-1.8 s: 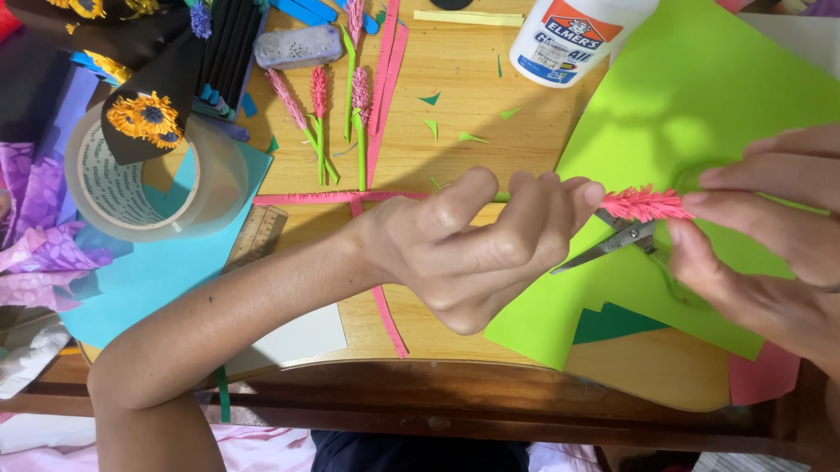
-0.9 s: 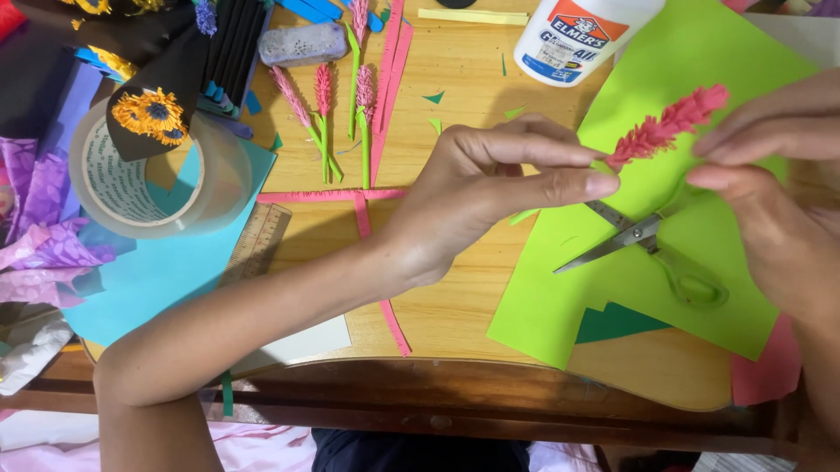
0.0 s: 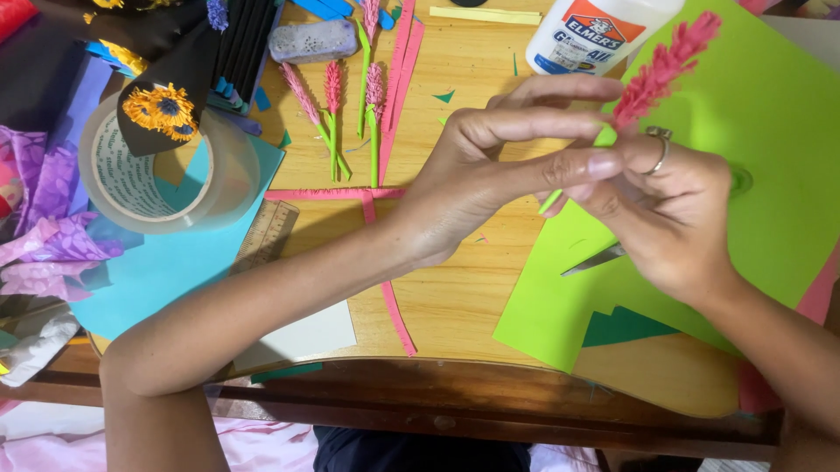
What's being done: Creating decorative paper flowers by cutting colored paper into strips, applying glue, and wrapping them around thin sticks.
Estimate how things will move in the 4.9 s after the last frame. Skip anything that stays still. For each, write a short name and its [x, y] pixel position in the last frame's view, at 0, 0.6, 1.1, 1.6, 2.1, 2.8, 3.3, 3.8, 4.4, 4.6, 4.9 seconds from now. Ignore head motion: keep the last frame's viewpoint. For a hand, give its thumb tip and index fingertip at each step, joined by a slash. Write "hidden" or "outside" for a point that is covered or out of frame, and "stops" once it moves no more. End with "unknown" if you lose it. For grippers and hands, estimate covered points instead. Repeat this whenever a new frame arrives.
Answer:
pink paper flower with green stem: [630, 110] [640, 123] [645, 142] [587, 95] [602, 112] [632, 161] [640, 182] [638, 183] [638, 180] [638, 183] [631, 183]
green-handled scissors: [627, 246] [627, 246] [627, 246] [627, 246] [669, 239] [765, 246] [752, 255] [745, 251] [773, 254] [762, 248] [751, 251]
left hand: [594, 170]/[611, 138] [600, 169]/[621, 149] [610, 180]/[627, 173] [572, 134]/[580, 119] [583, 154]/[596, 141] [607, 199]/[617, 180] [616, 222]/[626, 203] [614, 223]/[619, 206] [614, 222]/[620, 202] [612, 228]/[615, 199] [607, 217]/[606, 203]
right hand: [573, 189]/[570, 185] [591, 188]/[597, 165] [592, 189]/[597, 176] [684, 259]/[684, 241] [687, 259]/[689, 239] [764, 251]/[730, 252] [764, 242]/[730, 255] [748, 255]/[748, 234] [783, 251]/[751, 258] [770, 255]/[731, 270] [759, 254]/[725, 267]

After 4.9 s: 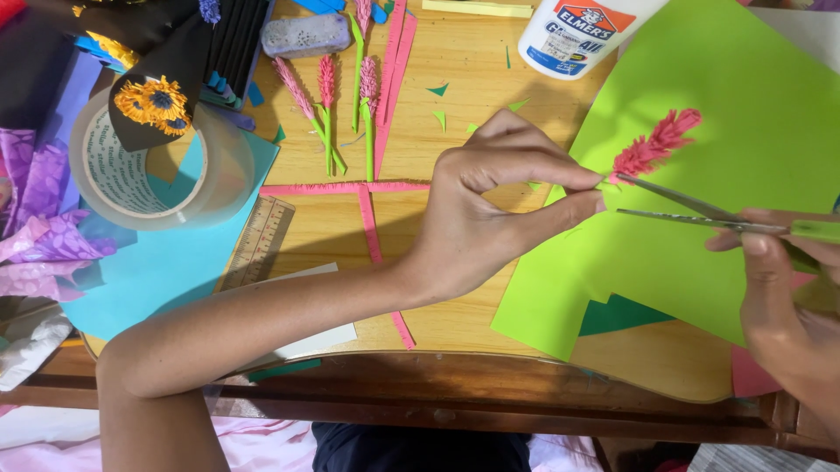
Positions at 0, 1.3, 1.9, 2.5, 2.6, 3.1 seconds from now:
green-handled scissors: [744, 226] [727, 229] [789, 227] [788, 223] [777, 222] [775, 225]
left hand: [603, 202]/[601, 187] [605, 201]/[581, 200] [608, 209]/[609, 180] [610, 211]/[618, 194] stops
right hand: [750, 238]/[717, 253] [739, 242]/[728, 230] [812, 236]/[793, 216] [809, 230]/[787, 214] [798, 230]/[755, 252] [789, 232]/[770, 236]

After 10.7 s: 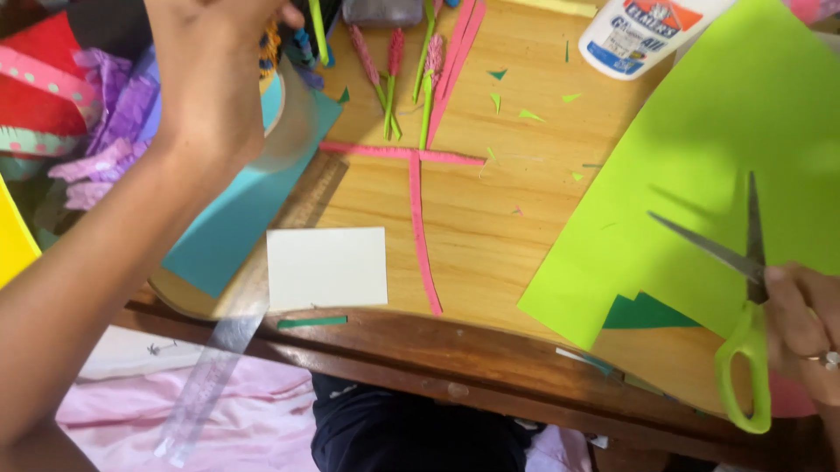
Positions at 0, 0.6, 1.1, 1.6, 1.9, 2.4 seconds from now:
pink paper flower with green stem: [316, 20] [443, 72] [504, 129] [509, 151] [448, 99] [404, 39]
green-handled scissors: [757, 278] [718, 253] [715, 261] [711, 264] stops
left hand: outside/[261, 7] [435, 95]/[449, 95] [493, 162]/[497, 137] [507, 175]/[497, 173] [449, 124]/[446, 123] [419, 62]/[397, 42]
right hand: [774, 282]/[774, 269] [738, 265]/[732, 252] [744, 263]/[730, 258] [737, 268]/[723, 259] [739, 264]/[726, 259] [744, 271]/[728, 266]

